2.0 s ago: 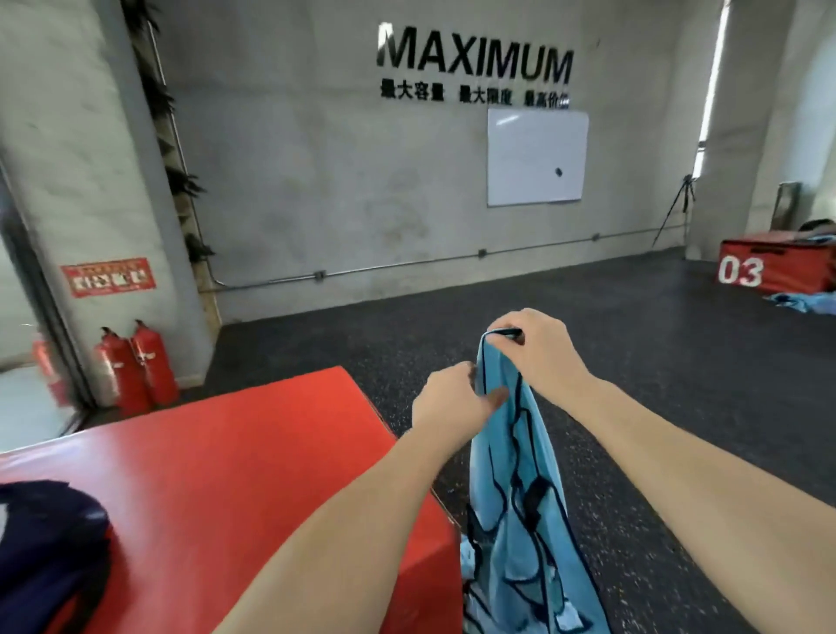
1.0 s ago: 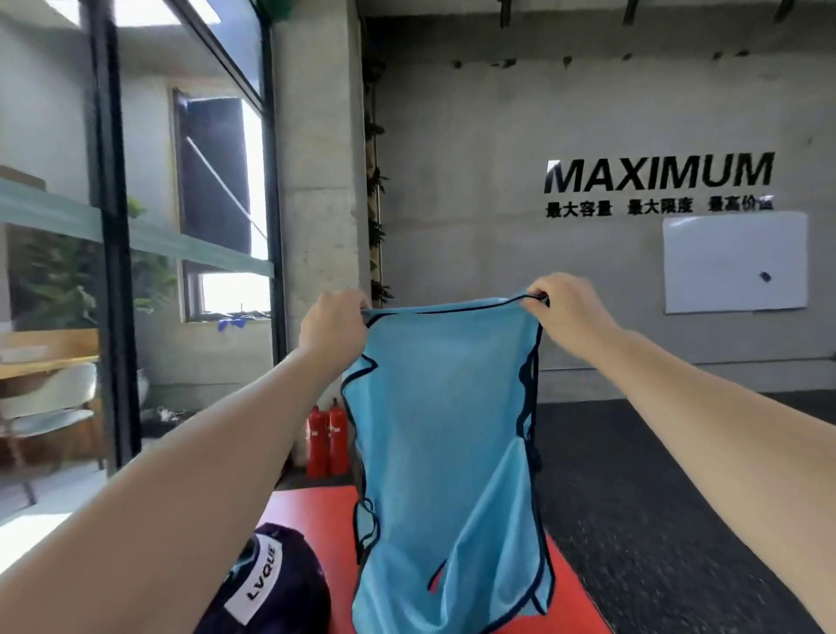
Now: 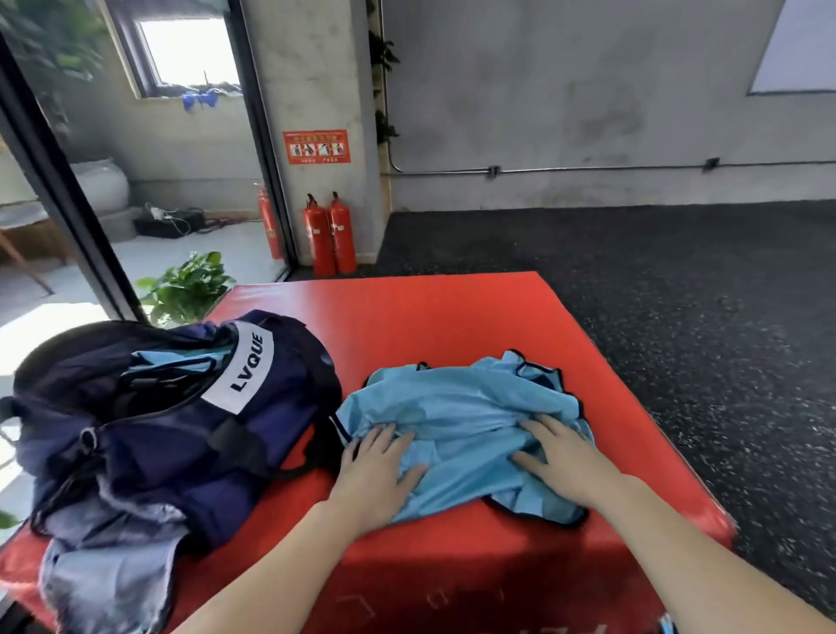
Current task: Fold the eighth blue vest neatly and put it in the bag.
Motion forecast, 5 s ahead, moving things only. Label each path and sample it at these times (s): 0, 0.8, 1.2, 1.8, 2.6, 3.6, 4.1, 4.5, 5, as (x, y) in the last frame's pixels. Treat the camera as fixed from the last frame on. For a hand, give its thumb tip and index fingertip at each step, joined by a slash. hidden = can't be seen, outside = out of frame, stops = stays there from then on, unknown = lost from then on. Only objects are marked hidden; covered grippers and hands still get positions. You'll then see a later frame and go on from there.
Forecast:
light blue vest with black trim: (464, 434) (462, 407) (459, 413) (460, 409) (459, 418) (459, 455) (455, 446) stops
left hand: (423, 465)/(412, 426) (446, 448)/(453, 435) (469, 492)/(477, 467) (485, 465)/(490, 459) (370, 481)/(376, 470) (334, 522)/(347, 523) (384, 433)/(386, 414) (376, 407)/(367, 393) (370, 406)/(363, 414)
right hand: (511, 452)/(520, 417) (488, 459)/(490, 444) (496, 482)/(492, 475) (519, 468)/(515, 469) (550, 469)/(538, 463) (555, 507)/(569, 518) (504, 415)/(503, 402) (517, 389)/(515, 392) (529, 382)/(523, 370)

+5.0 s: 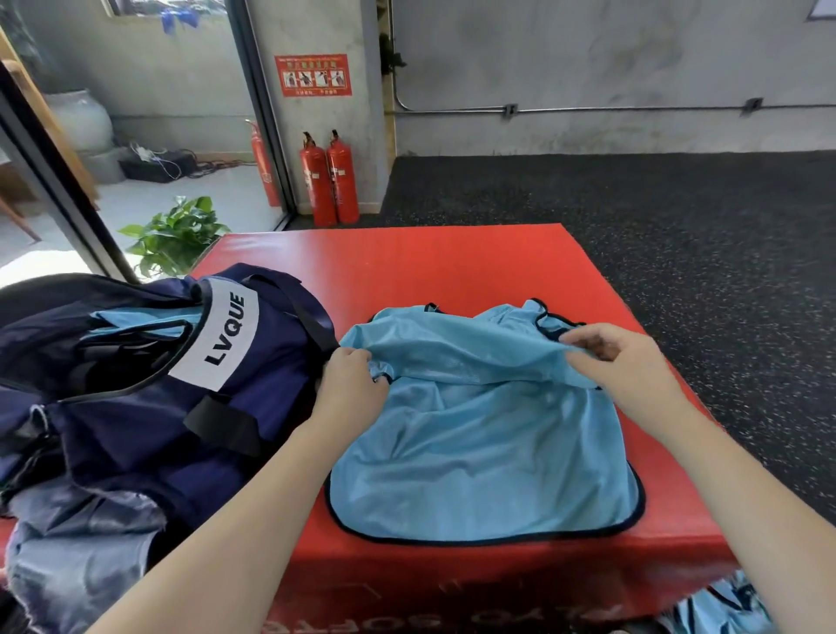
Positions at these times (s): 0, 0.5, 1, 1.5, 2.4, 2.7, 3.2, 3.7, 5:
light blue vest with black trim: (481, 425) (484, 426) (498, 429) (458, 425) (517, 432) (524, 433) (498, 430) (492, 428) (487, 431)
left hand: (377, 378)/(368, 387) (410, 388)/(404, 361) (510, 400)/(508, 371) (560, 379)/(548, 365) (537, 352)/(535, 353) (546, 366)/(545, 348) (480, 343)/(491, 330) (439, 333)/(450, 322) (341, 368)/(364, 353)
right hand: (565, 356)/(560, 342) (553, 428)/(557, 410) (565, 366)/(563, 342) (577, 333)/(580, 311) (557, 363)/(549, 337) (559, 359)/(555, 356) (609, 342)/(605, 342) (640, 356)/(635, 346) (611, 376)/(602, 364)

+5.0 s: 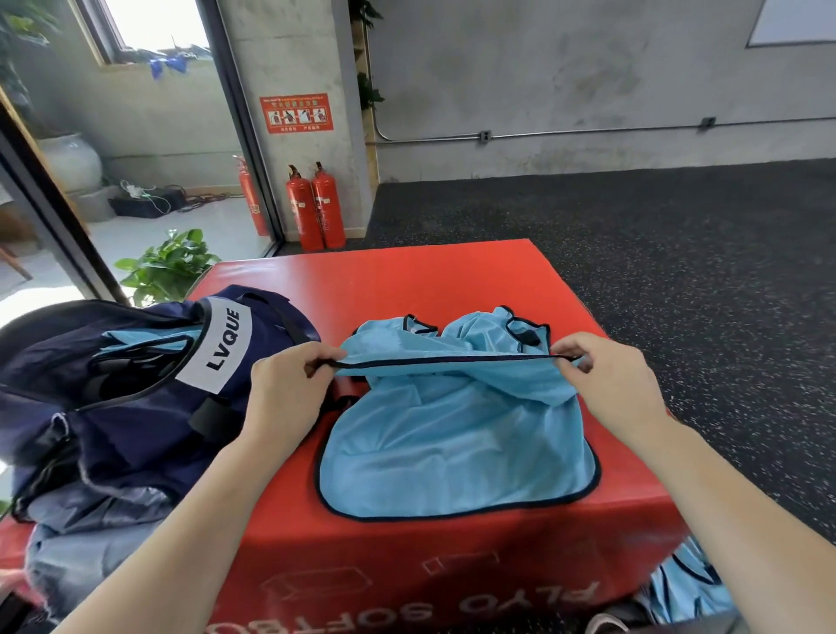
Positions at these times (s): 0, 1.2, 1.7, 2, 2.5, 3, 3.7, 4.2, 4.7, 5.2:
light blue vest with black trim: (455, 416) (451, 421) (456, 412) (456, 385) (515, 195) (485, 203) (436, 312) (436, 135) (438, 204) (488, 454)
left hand: (326, 368)/(345, 354) (323, 505)/(345, 502) (339, 478)/(345, 474) (319, 392)/(323, 395) outside outside (293, 181)/(305, 171) outside (267, 266)/(274, 254) (307, 433)/(301, 440)
right hand: (559, 363)/(551, 353) (563, 511)/(565, 508) (593, 491)/(585, 489) (604, 420)/(608, 426) outside outside (569, 177)/(565, 171) outside (594, 233)/(613, 226) (648, 425)/(658, 425)

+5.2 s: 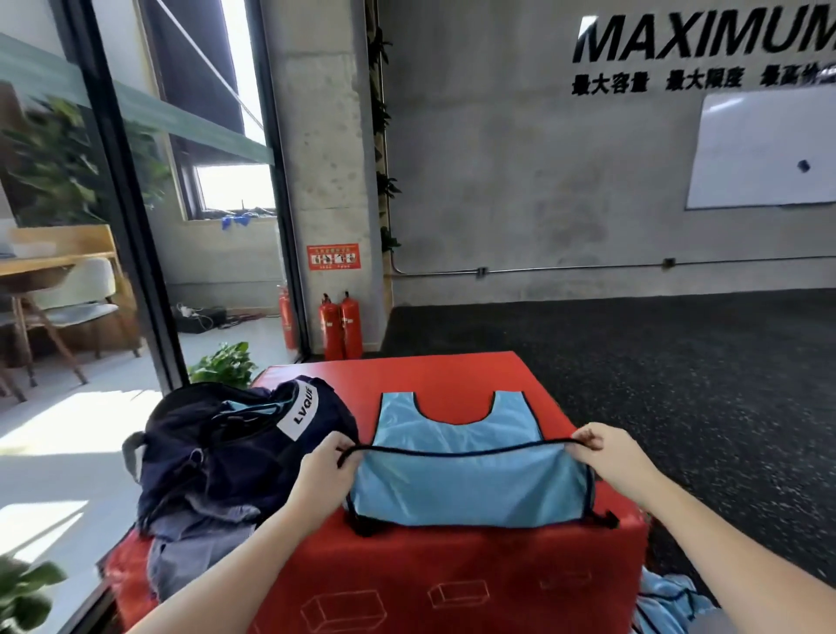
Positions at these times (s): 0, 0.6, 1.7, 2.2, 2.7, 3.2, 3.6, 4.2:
light blue vest with black trim: (468, 471) (471, 504) (472, 509) (477, 502) (477, 491) (473, 489) stops
left hand: (358, 455)/(356, 457) (377, 434)/(387, 431) (382, 439)/(382, 444) (386, 438)/(386, 431) (421, 458)/(426, 442) (391, 483)/(370, 468) (403, 525)/(388, 516) (431, 549)/(405, 511)
right hand: (567, 457)/(571, 455) (552, 444)/(551, 443) (554, 447)/(553, 444) (553, 442)/(555, 438) (520, 451)/(527, 443) (497, 489)/(512, 466) stops

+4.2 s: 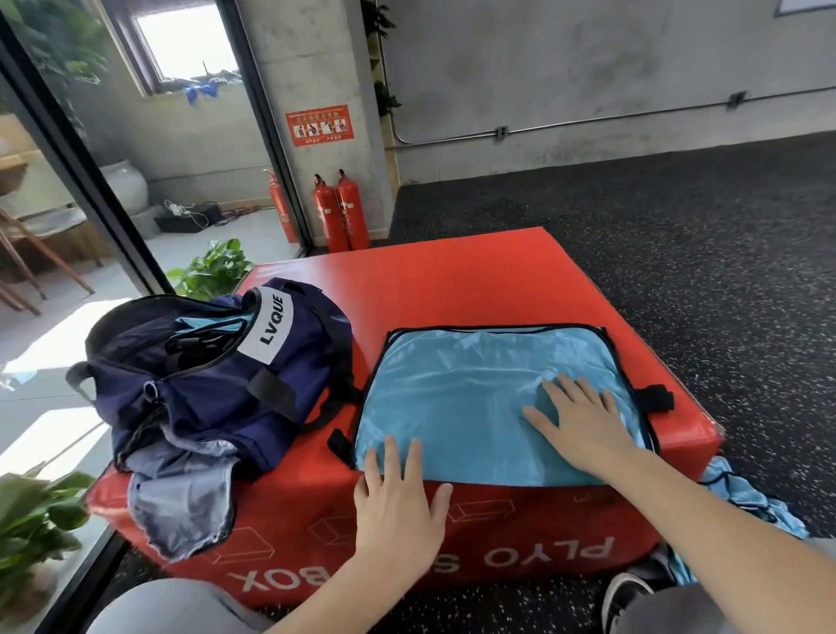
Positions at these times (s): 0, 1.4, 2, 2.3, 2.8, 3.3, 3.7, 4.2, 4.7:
light blue vest with black trim: (496, 403) (499, 343) (495, 340) (488, 355) (463, 386) (459, 386) (457, 374) (464, 404) (456, 400)
left hand: (446, 481)/(413, 436) (480, 340)/(467, 341) (516, 447)/(504, 415) (481, 463)/(476, 451) (378, 478)/(384, 465) (377, 475)/(385, 470) (376, 441)/(378, 439) (375, 364)/(376, 368) (371, 361)/(367, 361)
right hand: (529, 407)/(547, 376) (546, 373)/(546, 356) (558, 368)/(560, 362) (566, 376)/(568, 373) (551, 468)/(544, 432) (571, 500)/(551, 452) (558, 428)/(566, 437) (529, 339)/(532, 352) (489, 335)/(502, 343)

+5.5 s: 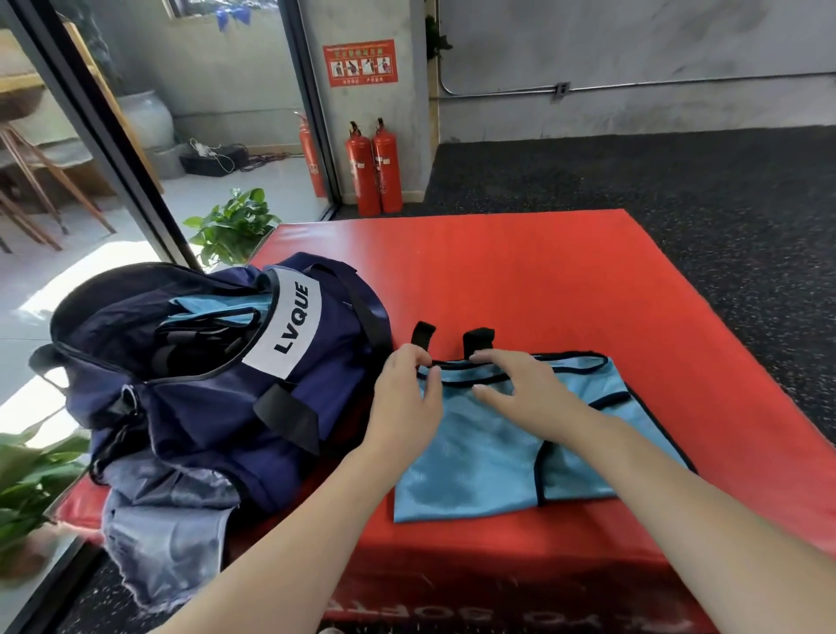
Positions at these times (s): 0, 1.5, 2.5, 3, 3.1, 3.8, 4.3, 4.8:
light blue vest with black trim: (516, 438) (532, 430) (549, 454) (582, 477) (582, 470) (558, 432) stops
left hand: (434, 369)/(431, 364) (592, 386)/(568, 353) (486, 549)/(496, 523) (529, 492)/(522, 506) (530, 457)/(522, 470) (492, 427)/(480, 382) (477, 440)/(482, 416) (540, 424)/(551, 392)
right hand: (472, 384)/(470, 354) (611, 454)/(642, 459) (634, 571)/(606, 536) (659, 485)/(698, 516) (649, 437)/(656, 455) (588, 379)/(608, 397) (575, 377)/(597, 387) (564, 456)/(585, 474)

